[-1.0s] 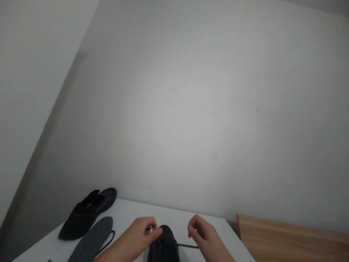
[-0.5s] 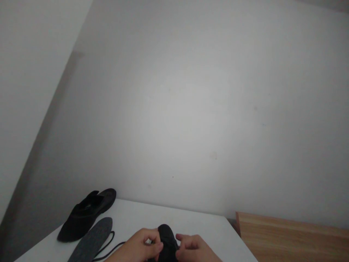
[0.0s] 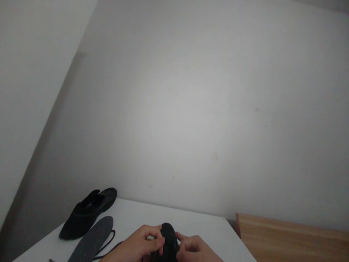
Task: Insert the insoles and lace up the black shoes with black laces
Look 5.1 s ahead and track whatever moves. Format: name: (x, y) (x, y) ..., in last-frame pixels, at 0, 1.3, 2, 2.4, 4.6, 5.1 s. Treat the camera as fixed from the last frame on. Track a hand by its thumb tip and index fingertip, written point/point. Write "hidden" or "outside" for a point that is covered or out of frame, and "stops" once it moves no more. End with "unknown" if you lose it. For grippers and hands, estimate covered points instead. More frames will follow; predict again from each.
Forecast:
black shoelace: (165, 247) (179, 244) (166, 247) (166, 246) (168, 246) (169, 239)
right hand: (177, 255)/outside (197, 225)/(193, 220) (187, 254)/(180, 253) (187, 255)/(180, 254) outside/(168, 248) (178, 247)/(169, 245)

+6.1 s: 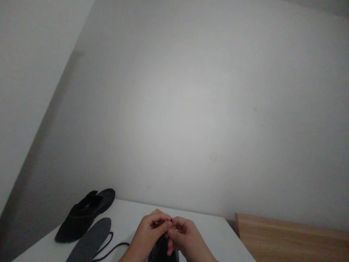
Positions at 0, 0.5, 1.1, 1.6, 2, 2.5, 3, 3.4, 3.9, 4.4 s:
black shoe: (162, 248) (162, 248) (170, 250) (172, 248) (168, 247) (168, 246) (168, 248) (167, 250) (169, 251) (170, 248)
black shoelace: (167, 234) (174, 235) (170, 238) (173, 235) (178, 242) (176, 236) (172, 240) (170, 251) (172, 246) (172, 241)
left hand: (172, 222)/(173, 222) (170, 241)/(175, 238) (169, 246)/(175, 249) (169, 241)/(171, 244) (161, 250)/(160, 255) (171, 247)/(172, 243) (172, 241)/(173, 248) (166, 252)/(170, 250) (170, 246)/(171, 246) (162, 254)/(169, 250)
right hand: (168, 230)/(166, 231) (177, 217)/(175, 218) (174, 230)/(170, 232) (172, 235)/(174, 238) (182, 240)/(183, 243) (176, 244)/(176, 245) (174, 244)/(175, 246) (171, 260)/(172, 261) (176, 249)/(175, 250) (178, 244)/(173, 241)

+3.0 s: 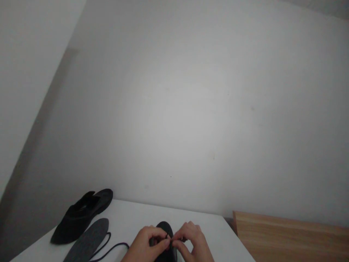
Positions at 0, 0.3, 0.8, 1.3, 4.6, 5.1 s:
black shoe: (166, 247) (165, 249) (168, 250) (168, 247) (226, 232) (226, 232)
black shoe: (81, 216) (81, 216) (81, 216) (81, 216) hidden (161, 244)
black shoelace: (170, 239) (168, 250) (170, 245) (170, 240) hidden hidden
left hand: (170, 241)/(171, 247) (165, 251)/(168, 249) (168, 245)/(169, 245) (160, 253)/(167, 249) unknown
right hand: (172, 243)/(173, 245) (169, 260)/(171, 260) (175, 248)/(174, 249) (176, 243)/(171, 240) unknown

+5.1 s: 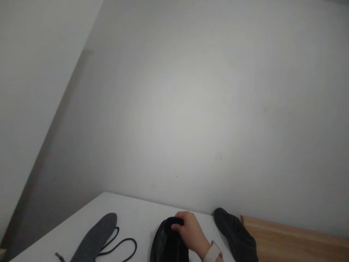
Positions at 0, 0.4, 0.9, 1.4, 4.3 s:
gray insole: (95, 239) (95, 239) (100, 236) (142, 225) hidden
right hand: (174, 229)/(172, 227) (170, 226)/(170, 220) (190, 220)/(188, 223) (173, 238)/(175, 218) unknown

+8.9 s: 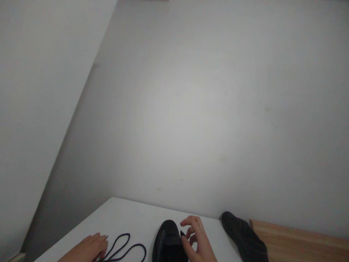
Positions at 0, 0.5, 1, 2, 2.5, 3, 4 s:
black shoelace: hidden (130, 248) (158, 222) (166, 223) (162, 223) (161, 226) (178, 227)
right hand: (183, 236)/(180, 227) (186, 228)/(183, 224) (150, 240)/(153, 243) (212, 216)/(213, 215) (197, 223)/(194, 219) (204, 221)/(200, 218) (189, 231)/(188, 234)

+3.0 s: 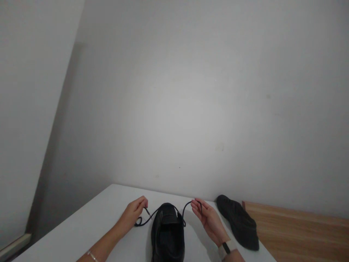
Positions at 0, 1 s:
black shoelace: (158, 209) (175, 209)
left hand: (149, 201)/(147, 208) (156, 207)/(158, 210)
right hand: (199, 203)/(196, 201) (185, 212)/(184, 215)

